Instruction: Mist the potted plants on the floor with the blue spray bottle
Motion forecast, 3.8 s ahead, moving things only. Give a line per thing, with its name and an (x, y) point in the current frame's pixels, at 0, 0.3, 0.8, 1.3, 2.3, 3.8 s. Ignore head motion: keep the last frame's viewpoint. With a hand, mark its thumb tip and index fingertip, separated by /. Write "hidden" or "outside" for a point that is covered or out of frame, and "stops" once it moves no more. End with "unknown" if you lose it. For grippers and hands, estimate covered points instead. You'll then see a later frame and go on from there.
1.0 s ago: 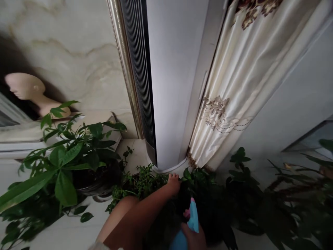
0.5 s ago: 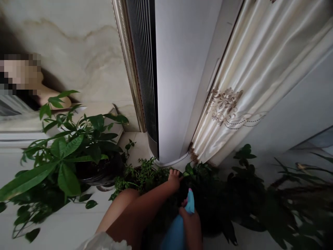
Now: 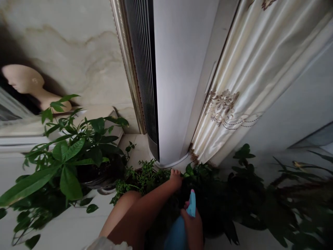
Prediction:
blue spray bottle with pink trigger: (179, 229) (187, 225) (180, 227) (178, 234) (179, 246) outside
left hand: (180, 185)/(182, 178) (185, 168)/(193, 161) (177, 183)/(183, 177) (180, 195)/(184, 180) unknown
right hand: (183, 206)/(184, 202) (190, 209)/(191, 203) (185, 206)/(186, 197) (181, 209)/(180, 202) (187, 221)/(191, 209) outside/(212, 230)

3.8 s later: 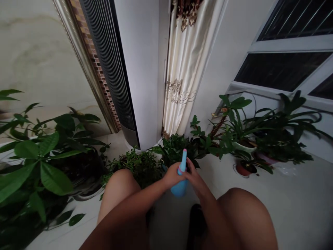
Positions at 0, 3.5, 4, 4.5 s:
blue spray bottle with pink trigger: (179, 183) (201, 136) (218, 159) (218, 164)
left hand: (187, 176)/(186, 171) (212, 163)/(189, 121) (212, 167)/(218, 145) (223, 183)/(219, 150)
right hand: (182, 166)/(185, 159) (215, 150)/(201, 135) (240, 156)/(250, 144) (215, 148)/(248, 144)

